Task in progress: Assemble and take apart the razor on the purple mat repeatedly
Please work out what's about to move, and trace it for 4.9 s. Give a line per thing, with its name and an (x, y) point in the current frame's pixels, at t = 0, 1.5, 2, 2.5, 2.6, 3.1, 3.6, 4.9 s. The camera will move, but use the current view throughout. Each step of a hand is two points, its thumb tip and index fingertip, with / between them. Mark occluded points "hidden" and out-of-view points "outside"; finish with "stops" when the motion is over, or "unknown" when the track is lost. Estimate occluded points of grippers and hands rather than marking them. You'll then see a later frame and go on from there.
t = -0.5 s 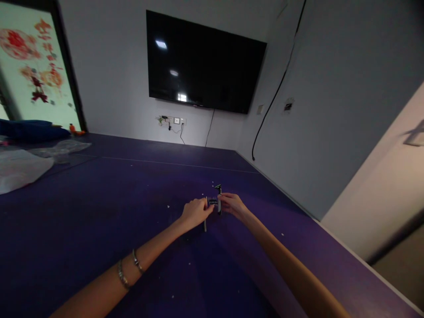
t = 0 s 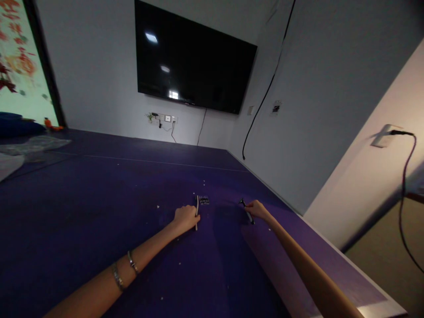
long curved white handle: (197, 213) (235, 200) (259, 213) (259, 216) stops
dark pack of razor blades: (204, 201) hidden (205, 201) (206, 201) (205, 200) (208, 200) (219, 209) (263, 212)
left hand: (199, 215)/(194, 216) (218, 206)/(213, 205) (205, 207)/(203, 197) (203, 204)/(203, 197) (204, 204)/(204, 197) (207, 205)/(209, 195) (217, 216)/(218, 199) (190, 210)/(191, 204)
right hand: (247, 209)/(248, 215) (235, 195)/(233, 193) (257, 209)/(257, 213) (258, 212)/(257, 215) (257, 212)/(256, 215) (247, 201)/(245, 200) (220, 217)/(216, 203) (269, 216)/(260, 205)

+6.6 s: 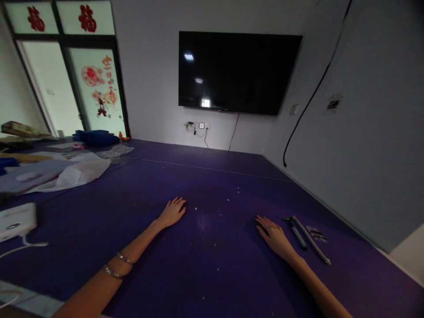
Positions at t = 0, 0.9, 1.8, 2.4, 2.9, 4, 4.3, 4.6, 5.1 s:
black and silver razor handle: (298, 235) (298, 235) (298, 235) (296, 231) (296, 230) (249, 205) (243, 208) (239, 208) (218, 210)
small black razor head: (288, 220) (288, 220) (288, 220) (288, 219) (288, 219) (242, 194) (238, 198) (234, 198) (219, 199)
right hand: (258, 228)/(254, 220) (259, 228)/(255, 220) (267, 223)/(261, 216) (298, 231)/(299, 236) (300, 236)/(297, 237) (253, 209)/(250, 213) (246, 212)/(243, 213) (240, 212)/(238, 213) (268, 223)/(266, 225)

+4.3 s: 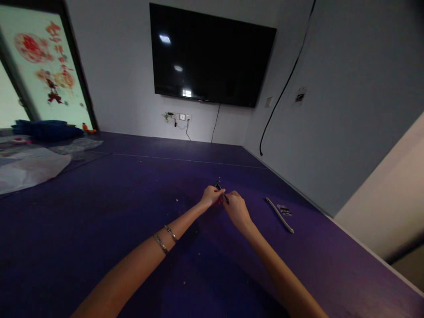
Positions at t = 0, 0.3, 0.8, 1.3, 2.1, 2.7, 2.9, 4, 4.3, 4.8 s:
black and silver razor handle: (223, 195) (219, 196) (200, 200) stops
long curved white handle: (280, 216) (280, 216) (280, 216) (280, 216) (277, 213) (276, 212) (260, 209) (210, 199) stops
small black razor head: (218, 186) (215, 187) (201, 190) stops
left hand: (225, 189)/(222, 199) (221, 192)/(219, 201) (201, 195)/(198, 198) (202, 197)/(198, 196) (202, 202)/(197, 205) (202, 199)/(196, 205) (200, 196)/(196, 203) (194, 195)/(193, 202) stops
right hand: (226, 199)/(223, 200) (220, 199)/(219, 200) (246, 206)/(244, 209) (259, 213)/(256, 216) unknown

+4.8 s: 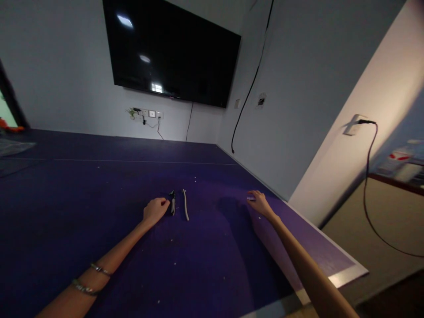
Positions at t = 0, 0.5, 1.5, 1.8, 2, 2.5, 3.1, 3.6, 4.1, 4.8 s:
dark pack of razor blades: (251, 200) (253, 201) (219, 199) (199, 200) (195, 200) stops
left hand: (168, 201)/(166, 209) (169, 201)/(167, 209) (168, 202)/(167, 209) (168, 203)/(167, 209) (168, 203)/(168, 209) (168, 203)/(168, 209) (168, 203)/(168, 209) (168, 203)/(168, 209) (165, 201)/(164, 206) (153, 201)/(151, 195)
right hand: (248, 200)/(246, 194) (253, 205)/(252, 196) (219, 202)/(220, 191) (198, 204)/(199, 191) (194, 204)/(195, 192) unknown

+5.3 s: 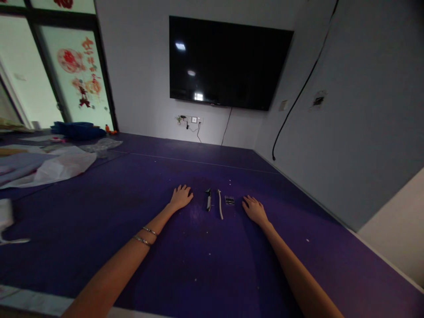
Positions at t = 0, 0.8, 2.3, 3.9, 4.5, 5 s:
black and silver razor handle: (209, 201) (209, 201) (201, 194) hidden (195, 193) (197, 192)
small black razor head: (208, 192) (208, 192) (201, 185) hidden (200, 183) (204, 181)
left hand: (192, 194)/(191, 189) (193, 193)/(192, 190) (203, 186)/(203, 190) unknown

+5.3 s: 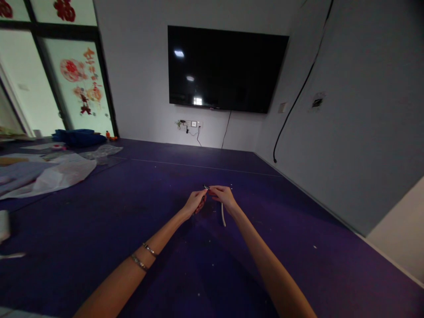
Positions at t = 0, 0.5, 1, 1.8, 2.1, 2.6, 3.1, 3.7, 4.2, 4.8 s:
black and silver razor handle: (201, 199) (202, 199) (202, 198) (199, 193) (196, 189) (198, 190) (198, 192) (200, 193) (202, 192) (210, 189)
long curved white handle: (223, 212) (223, 212) (223, 212) (223, 212) (223, 212) (223, 212) (223, 214) (222, 212) (228, 189) (233, 180)
small black razor head: (208, 188) (209, 189) (209, 189) (208, 193) (204, 205) stops
left hand: (206, 189)/(205, 200) (206, 190)/(205, 201) (207, 190)/(205, 201) (203, 185)/(202, 195) (199, 181)/(199, 191) (201, 182)/(201, 193) (202, 184)/(202, 194) (204, 185)/(203, 196) (205, 187)/(208, 191) (219, 191)/(215, 189)
right hand: (210, 188)/(208, 188) (210, 189)/(208, 189) (210, 189)/(209, 189) (211, 195)/(208, 194) (207, 206)/(205, 207) (208, 205)/(205, 202) (221, 204)/(219, 198) (222, 204)/(221, 197) (225, 186)/(221, 182) (237, 187)/(232, 182)

